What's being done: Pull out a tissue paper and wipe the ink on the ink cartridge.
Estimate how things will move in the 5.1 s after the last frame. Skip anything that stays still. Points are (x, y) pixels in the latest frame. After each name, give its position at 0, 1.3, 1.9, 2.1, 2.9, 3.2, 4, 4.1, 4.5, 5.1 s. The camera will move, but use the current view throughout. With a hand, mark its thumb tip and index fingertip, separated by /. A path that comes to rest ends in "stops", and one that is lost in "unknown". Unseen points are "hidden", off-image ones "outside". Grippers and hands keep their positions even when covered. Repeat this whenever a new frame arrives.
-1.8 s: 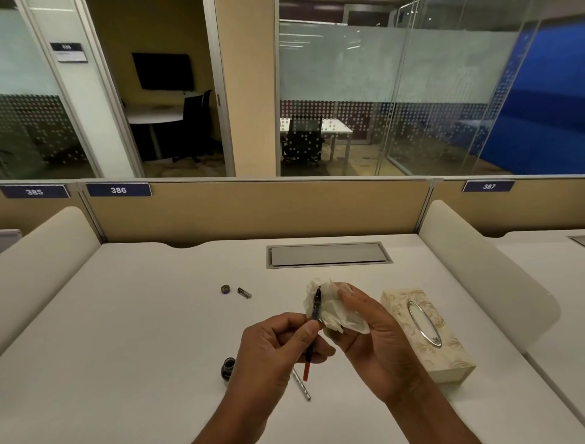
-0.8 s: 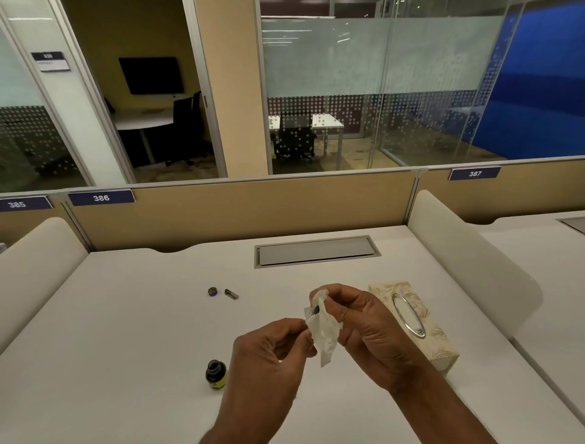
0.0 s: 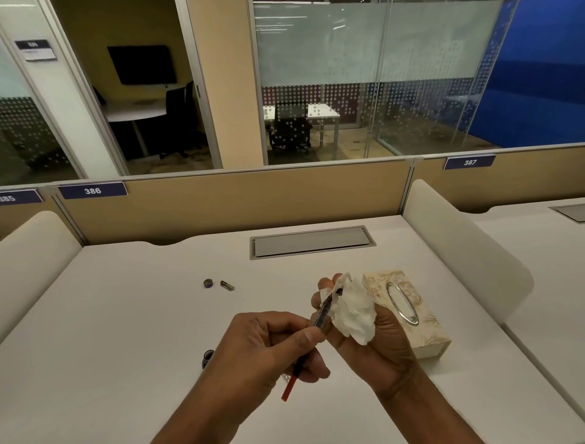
crumpled white tissue: (353, 310) (330, 312) (316, 316) (319, 319) (325, 323) (324, 324) (315, 319) (303, 331) (249, 370) (214, 401)
black and red ink cartridge with nib: (318, 324) (313, 329) (297, 352) (298, 352) (291, 400) (291, 404) (254, 339) (237, 337) (221, 310) (191, 325)
left hand: (317, 328)/(326, 336) (316, 340)/(320, 340) (318, 337)/(319, 342) (320, 340)/(318, 349) (317, 342)/(328, 345) (317, 342)/(327, 346) (253, 335)/(267, 338) (233, 329)/(252, 329) (222, 320)/(240, 310) (192, 331)/(208, 325)
right hand: (344, 280)/(323, 267) (335, 304)/(326, 285) (332, 309)/(329, 292) (334, 311)/(332, 295) (333, 315)/(337, 297) (333, 314)/(349, 306) (330, 310)/(344, 301) (320, 318)/(333, 312) (259, 362)/(264, 351) (217, 390)/(202, 383)

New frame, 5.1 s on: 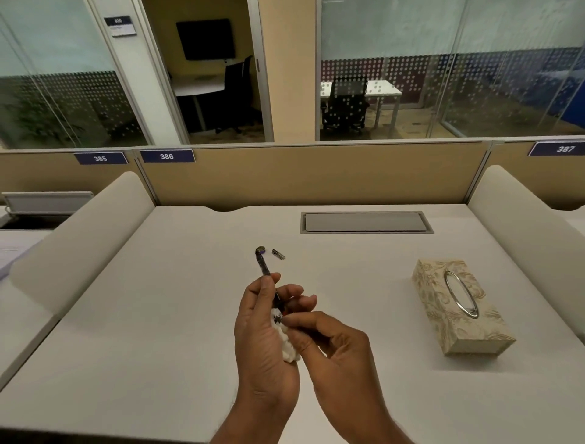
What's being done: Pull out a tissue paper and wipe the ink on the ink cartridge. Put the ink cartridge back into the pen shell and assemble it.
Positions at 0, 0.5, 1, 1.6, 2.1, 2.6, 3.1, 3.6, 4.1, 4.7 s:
crumpled white tissue: (286, 341) (261, 338) (261, 348) (272, 347) (284, 351) (298, 347) (300, 336) (314, 325) (328, 333) (325, 340)
black and red ink cartridge with nib: (267, 274) (243, 288) (246, 305) (262, 313) (272, 311) (288, 308) (291, 300) (303, 279) (312, 267) (316, 268)
silver pen shell: (325, 334) (325, 334) (325, 334) (325, 334) (325, 334) (328, 338) (343, 310) (349, 314) (352, 308) (358, 308)
left hand: (268, 279)/(281, 277) (244, 289)/(258, 284) (247, 302)/(262, 298) (257, 304)/(284, 297) (262, 305)/(283, 302) (282, 304)/(299, 301) (283, 292)/(300, 289) (293, 272)/(314, 264) (319, 274)/(336, 268) (320, 281)/(337, 269)
right hand: (288, 333)/(279, 323) (266, 344)/(266, 322) (261, 356)/(264, 338) (276, 357)/(279, 353) (342, 333)/(344, 332) (323, 337)/(331, 338) (346, 324)/(347, 324) (351, 330)/(354, 327) (352, 317)/(351, 319) (354, 312)/(351, 303)

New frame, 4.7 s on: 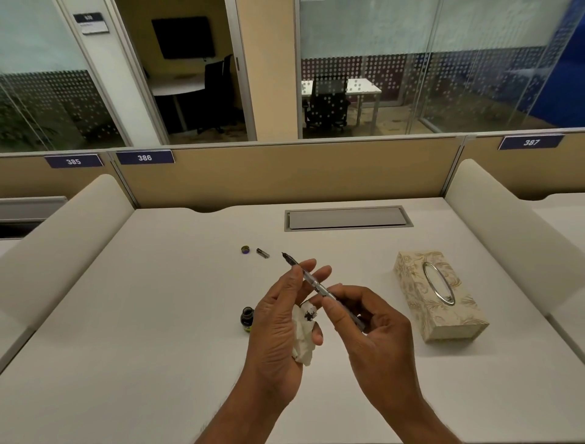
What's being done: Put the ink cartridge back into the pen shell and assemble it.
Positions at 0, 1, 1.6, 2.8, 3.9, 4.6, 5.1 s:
crumpled white tissue: (303, 333) (294, 331) (291, 328) (276, 326) (271, 331) (267, 351) (229, 354)
black and red ink cartridge with nib: (293, 263) (286, 268) (279, 266) (262, 263) (264, 272) (264, 296) (279, 301)
silver pen shell: (333, 299) (318, 287) (314, 292) (292, 287) (288, 295) (280, 315) (286, 316)
left hand: (297, 276)/(315, 263) (292, 277)/(307, 266) (284, 273)/(302, 262) (268, 271)/(289, 258) (271, 276)/(285, 270) (268, 304)/(281, 297) (222, 311)/(236, 313)
right hand: (330, 304)/(327, 295) (317, 289)/(315, 289) (307, 292)/(312, 290) (301, 294)/(301, 298) (295, 301)/(298, 313) (280, 322)/(282, 327) (288, 322)/(287, 325)

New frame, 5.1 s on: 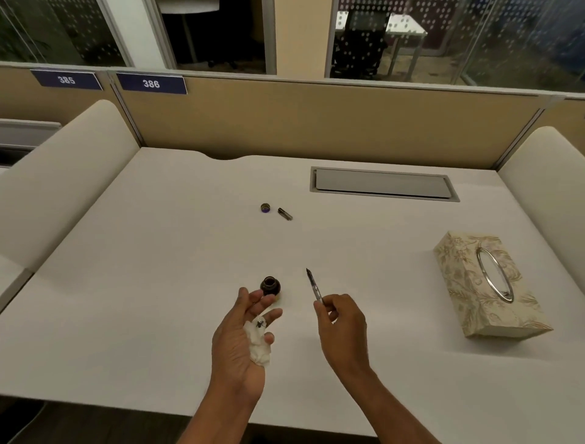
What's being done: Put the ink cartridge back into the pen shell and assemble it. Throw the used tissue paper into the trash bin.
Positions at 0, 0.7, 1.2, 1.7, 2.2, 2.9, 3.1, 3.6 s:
crumpled white tissue: (257, 341) (248, 348) (243, 349) (241, 351) (272, 359) outside outside outside
left hand: (249, 288)/(266, 292) (243, 300)/(258, 304) (239, 303)/(254, 305) (236, 304)/(252, 306) (264, 305)/(281, 312) outside outside outside
right hand: (320, 303)/(319, 307) (320, 308)/(321, 312) (318, 309)/(326, 300) (316, 311)/(328, 298) (295, 367)/(308, 343) outside outside outside

